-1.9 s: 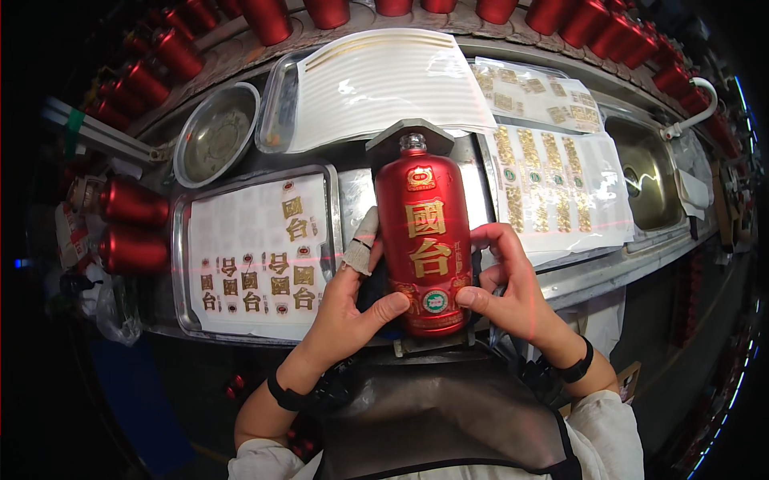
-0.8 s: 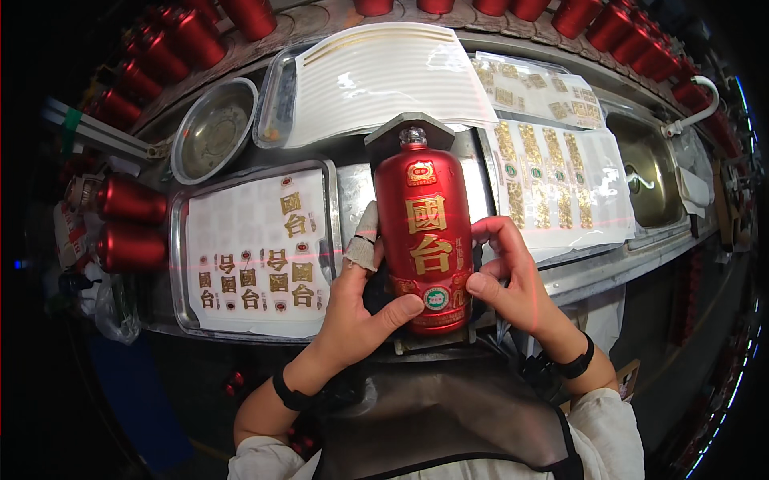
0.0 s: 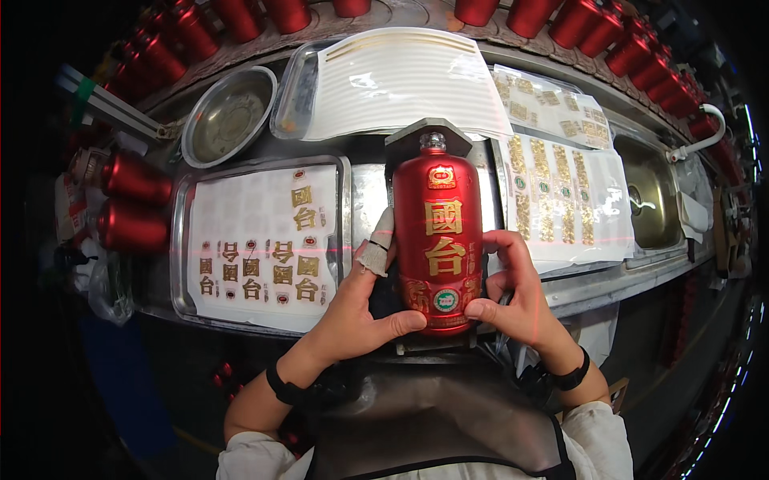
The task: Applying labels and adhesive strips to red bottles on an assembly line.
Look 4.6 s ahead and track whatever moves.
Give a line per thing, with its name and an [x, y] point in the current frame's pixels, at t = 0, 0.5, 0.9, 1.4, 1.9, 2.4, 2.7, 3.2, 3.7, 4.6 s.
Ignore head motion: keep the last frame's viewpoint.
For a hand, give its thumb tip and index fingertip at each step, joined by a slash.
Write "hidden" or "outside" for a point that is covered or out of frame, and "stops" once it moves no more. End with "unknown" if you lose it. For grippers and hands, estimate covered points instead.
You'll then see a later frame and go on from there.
left hand: [425, 325]/[389, 221] [427, 324]/[390, 215] [440, 306]/[399, 218] [441, 297]/[398, 209] [418, 309]/[385, 222] [407, 299]/[388, 223] [419, 313]/[388, 225] [423, 315]/[389, 225] [445, 300]/[399, 208] [438, 318]/[397, 218]
right hand: [465, 311]/[480, 237] [469, 301]/[481, 234] [469, 284]/[476, 234] [453, 296]/[474, 238] [474, 302]/[483, 238] [481, 300]/[484, 235] [486, 287]/[478, 237] [468, 306]/[480, 236] [457, 299]/[477, 241] [474, 313]/[470, 294]

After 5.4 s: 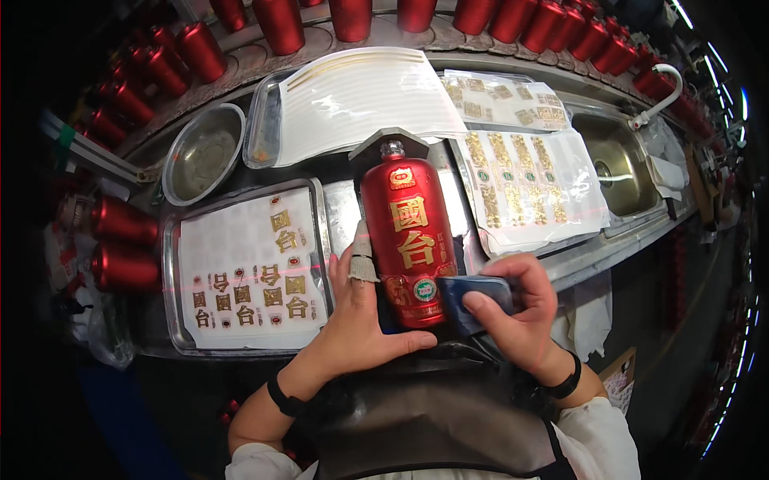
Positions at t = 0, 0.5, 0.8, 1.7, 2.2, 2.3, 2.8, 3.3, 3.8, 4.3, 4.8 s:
blue scraper: [475, 300] [440, 344] [427, 346] [488, 341] [477, 333] [473, 335] [455, 323] [434, 309] [414, 308] [458, 330] [482, 323]
left hand: [430, 341]/[371, 236] [432, 316]/[377, 228] [431, 312]/[378, 228] [430, 302]/[367, 218] [414, 283]/[367, 220] [408, 283]/[364, 223] [385, 278]/[367, 226] [409, 293]/[368, 223] [375, 284]/[371, 229] [443, 317]/[432, 236] [386, 280]/[348, 222]
right hand: [471, 292]/[487, 271] [444, 351]/[446, 348] [430, 362]/[427, 365] [481, 306]/[470, 280] [461, 332]/[461, 302] [458, 334]/[457, 305] [434, 364]/[431, 345] [443, 332]/[428, 314] [427, 331]/[409, 321] [467, 330]/[469, 311] [456, 264]/[451, 262]

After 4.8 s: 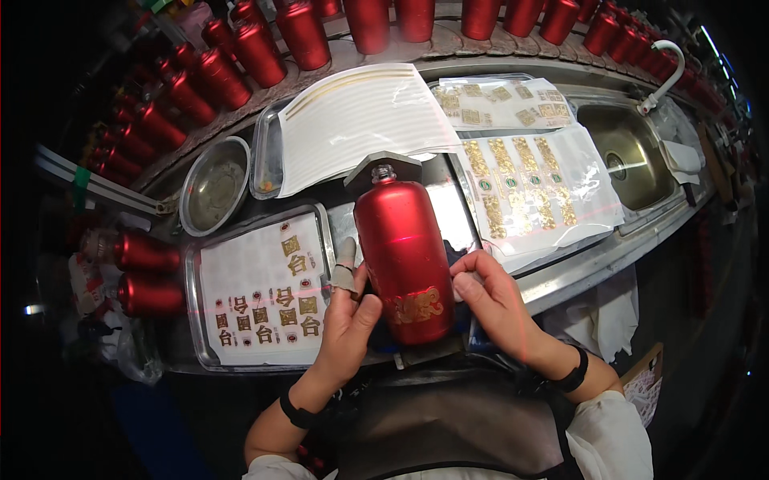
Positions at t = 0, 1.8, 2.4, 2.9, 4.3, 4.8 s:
blue scraper: [483, 336] [489, 298] [475, 292] [478, 310] [481, 287] [439, 104]
left hand: [381, 300]/[349, 242] [422, 339]/[363, 259] [418, 339]/[359, 256] [408, 338]/[409, 299] [422, 345]/[393, 262] [338, 334]/[281, 262]
right hand: [452, 279]/[451, 275] [475, 289]/[489, 272] [469, 288]/[483, 269] [466, 326]/[463, 311] [478, 284]/[477, 269] [414, 83]/[434, 83]

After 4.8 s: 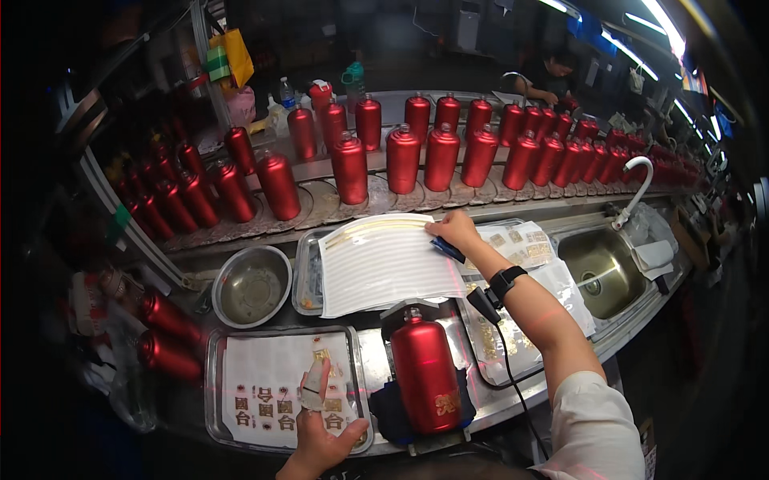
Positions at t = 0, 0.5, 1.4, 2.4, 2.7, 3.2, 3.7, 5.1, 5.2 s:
blue scraper: [448, 248] [447, 245] [559, 384] hidden hidden hidden hidden hidden hidden
thin gold adhesive strip: [379, 228] [380, 225] [488, 375] [455, 420] [460, 420] [460, 417] [446, 424] [462, 415] [447, 423]
left hand: [367, 424]/[325, 365] [342, 390]/[311, 338] [423, 393]/[432, 350] [408, 430]/[387, 390] [435, 429]/[397, 378] [438, 428]/[398, 377] [434, 428]/[401, 379] [432, 446]/[446, 420] [439, 440]/[456, 416]
right hand: [430, 229]/[444, 229] [444, 220]/[446, 222] [542, 359]/[537, 354] [478, 413]/[481, 415] [480, 412]/[483, 415] [478, 411]/[483, 414] [462, 421]/[479, 412] [469, 410]/[472, 410] [469, 411]/[471, 410]

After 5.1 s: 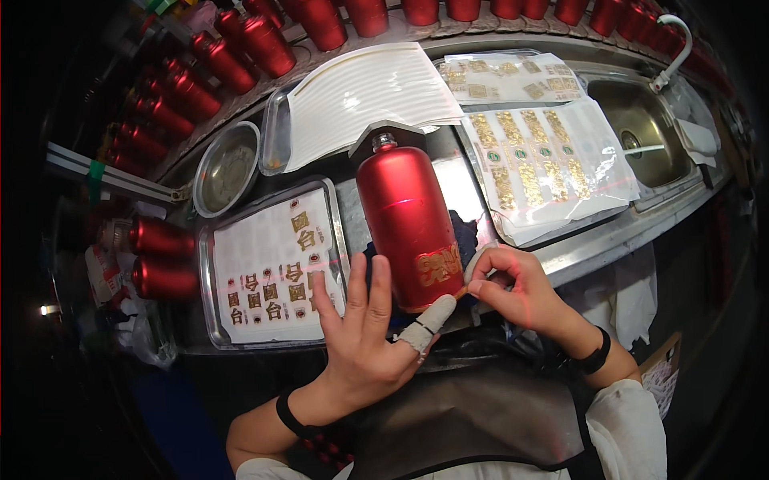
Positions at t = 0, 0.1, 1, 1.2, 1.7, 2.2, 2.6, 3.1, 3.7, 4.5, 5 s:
thin gold adhesive strip: [460, 293] [439, 304] [451, 299] [439, 306] [443, 305] [464, 295] [446, 304] [451, 301] [449, 305] [453, 305] [444, 306]
left hand: [425, 334]/[439, 300] [433, 326]/[452, 295] [409, 331]/[421, 307] [434, 323]/[454, 301] [415, 339]/[398, 295] [430, 325]/[448, 300] [423, 323]/[413, 281] [408, 331]/[413, 309] [431, 314]/[415, 260] [442, 307]/[437, 267] [409, 336]/[405, 311]
right hand: [473, 286]/[478, 286] [473, 286]/[477, 285] [474, 292]/[479, 292] [472, 293]/[477, 292] [476, 302]/[483, 296] [476, 296]/[482, 292] [474, 300]/[482, 292] [479, 291]/[486, 289] [473, 300]/[480, 293] [472, 296]/[477, 290] [477, 301]/[486, 296]

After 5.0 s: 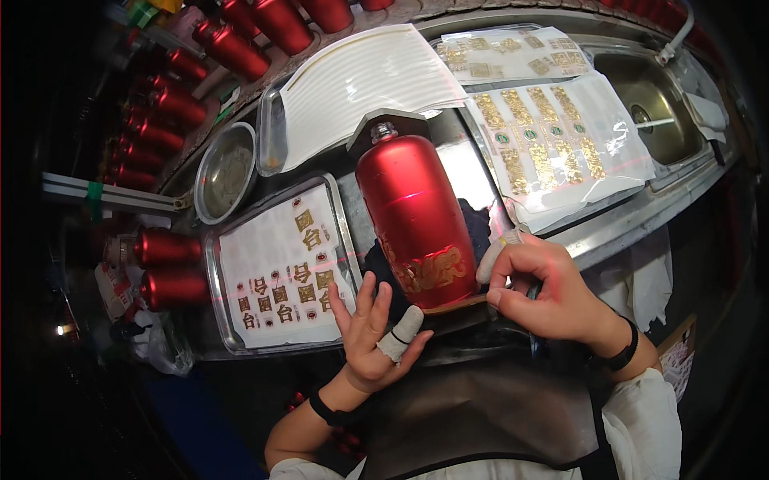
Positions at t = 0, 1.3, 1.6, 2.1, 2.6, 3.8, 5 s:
thin gold adhesive strip: [457, 305] [467, 297] [464, 300] [454, 305] [495, 280] [447, 303] [443, 304]
left hand: [423, 333]/[417, 310] [437, 323]/[445, 304] [452, 300]/[444, 258] [424, 328]/[425, 304] [471, 296]/[476, 264] [428, 330]/[429, 302] [426, 331]/[429, 302]
right hand: [491, 298]/[501, 292] [485, 293]/[494, 289] [486, 288]/[489, 288] [480, 296]/[490, 293] [499, 286]/[502, 280] [459, 304]/[466, 271] [448, 301]/[463, 269]

